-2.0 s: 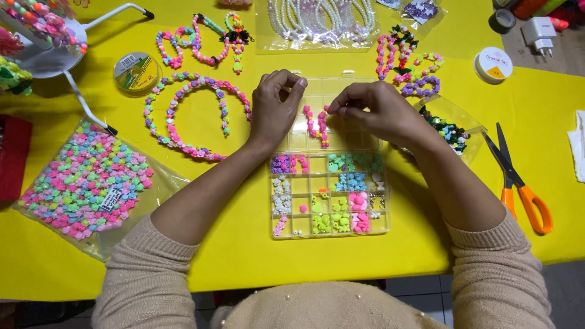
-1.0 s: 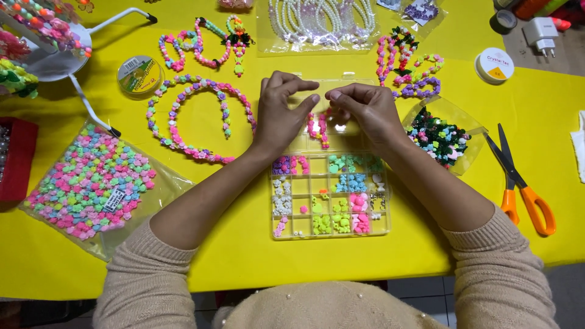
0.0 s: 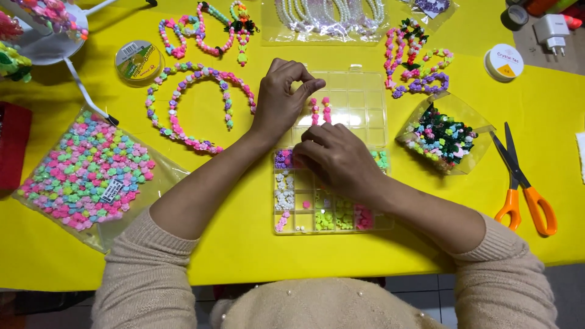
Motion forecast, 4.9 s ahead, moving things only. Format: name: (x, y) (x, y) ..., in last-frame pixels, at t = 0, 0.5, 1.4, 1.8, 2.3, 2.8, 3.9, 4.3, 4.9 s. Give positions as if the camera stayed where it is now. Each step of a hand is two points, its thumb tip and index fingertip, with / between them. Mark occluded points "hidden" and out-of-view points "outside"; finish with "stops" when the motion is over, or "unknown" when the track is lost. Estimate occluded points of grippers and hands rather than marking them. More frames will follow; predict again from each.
pink and yellow bead strand: (321, 117) (322, 121) (322, 126) (325, 127) stops
left hand: (324, 83)/(312, 90) (320, 78)/(308, 89) (327, 80)/(317, 91) (329, 83)/(321, 91) (340, 94)/(338, 81) (334, 85)/(334, 88) (335, 99)/(334, 105) stops
right hand: (299, 160)/(297, 153) (298, 158)/(292, 156) (325, 114)/(329, 110) (329, 95)/(324, 88) (329, 96)/(325, 97) (327, 96)/(325, 98) (348, 82)/(343, 72) (347, 81)/(342, 72) (342, 85)/(341, 71)

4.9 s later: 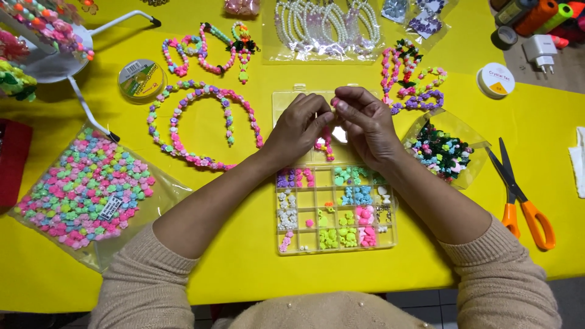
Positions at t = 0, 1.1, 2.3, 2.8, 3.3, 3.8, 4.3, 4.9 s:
pink and yellow bead strand: (324, 144) (324, 142) (326, 143) (334, 122) (352, 159) (346, 250) (338, 238) (335, 237)
small pink bead: (335, 102) (338, 117) (344, 120) (355, 108) (376, 154) hidden hidden hidden
left hand: (333, 114)/(329, 122) (301, 110)/(307, 104) (311, 116)/(306, 117) (308, 106)/(313, 109) (314, 144)/(323, 155) (324, 225)/(330, 227) (320, 200)/(325, 199) (324, 196)/(324, 198)
right hand: (339, 103)/(338, 90) (363, 83)/(363, 81) (363, 82)/(363, 81) (375, 83)/(380, 80) (405, 134)/(414, 127) (364, 206)/(361, 200) (349, 168)/(347, 162) (349, 168)/(346, 162)

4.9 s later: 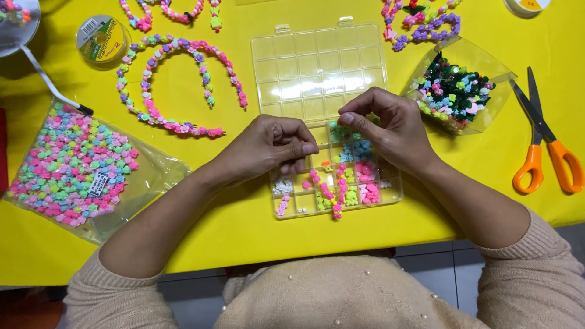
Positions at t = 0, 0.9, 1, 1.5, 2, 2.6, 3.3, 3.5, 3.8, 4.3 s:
left hand: (317, 151)/(318, 153) (316, 153)/(325, 148) (316, 150)/(323, 149) (318, 158)/(315, 156) (319, 154)/(323, 130) (324, 162)/(334, 99) (323, 148)/(325, 142) (321, 145)/(321, 140) (306, 149)/(307, 148) (300, 148)/(299, 153)
right hand: (345, 117)/(341, 111) (346, 116)/(342, 111) (346, 116)/(341, 111) (344, 117)/(340, 110) (336, 131)/(327, 127) (315, 147)/(311, 143) (327, 132)/(324, 132) (337, 119)/(333, 117) (344, 108)/(339, 103) (399, 73)/(396, 64)

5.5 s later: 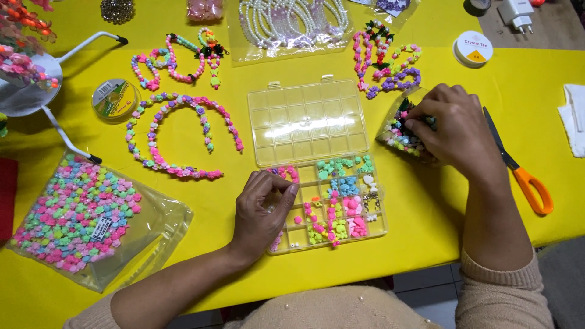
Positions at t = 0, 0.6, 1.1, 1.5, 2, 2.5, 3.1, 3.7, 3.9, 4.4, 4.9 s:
small dark pink bead: hidden hidden hidden hidden hidden hidden (317, 168) (312, 149) (310, 155) stops
left hand: (295, 188)/(291, 195) (296, 189)/(295, 192) (295, 188)/(292, 193) (294, 188)/(292, 193) (295, 188)/(292, 194) (297, 190)/(298, 193) (302, 187)/(303, 191) (301, 172)/(301, 180) stops
right hand: (410, 122)/(411, 117) (358, 138)/(352, 130) (408, 131)/(408, 125) (401, 131)/(403, 124) (406, 120)/(407, 116) (324, 174)/(320, 167) (325, 167)/(318, 161) (319, 146)/(314, 140) (317, 150)/(310, 145) (316, 152)/(310, 146) (314, 156)/(312, 148)

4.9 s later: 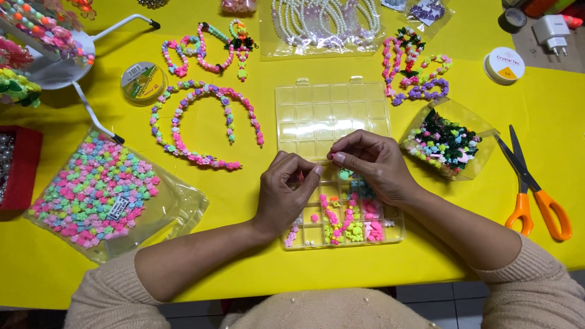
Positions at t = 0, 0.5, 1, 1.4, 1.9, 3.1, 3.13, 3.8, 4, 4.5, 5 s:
left hand: (318, 168)/(318, 175) (319, 169)/(317, 175) (319, 169)/(317, 175) (322, 170)/(320, 174) (324, 172)/(324, 176) (323, 178)/(325, 172) (325, 178)/(326, 173) (326, 175)/(328, 176) (326, 174)/(329, 176) (327, 176)/(331, 177) (329, 179)/(332, 178)
right hand: (334, 156)/(333, 147) (334, 158)/(333, 148) (334, 160)/(334, 150) (331, 165)/(331, 153) (331, 164)/(329, 154) (333, 161)/(332, 160) (333, 161)/(332, 160) (355, 175)/(361, 177) (355, 183)/(358, 182) (342, 184)/(342, 190) (330, 189)/(331, 191)

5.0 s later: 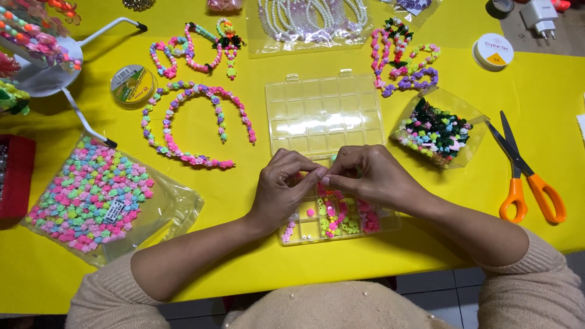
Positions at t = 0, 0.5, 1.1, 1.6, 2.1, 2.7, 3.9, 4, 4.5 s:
right hand: (323, 182)/(324, 184) (444, 110)/(441, 107) (427, 144)/(425, 142) (420, 146)/(424, 145) (353, 163)/(349, 157) (336, 163)/(331, 164) (332, 160)/(328, 154) stops

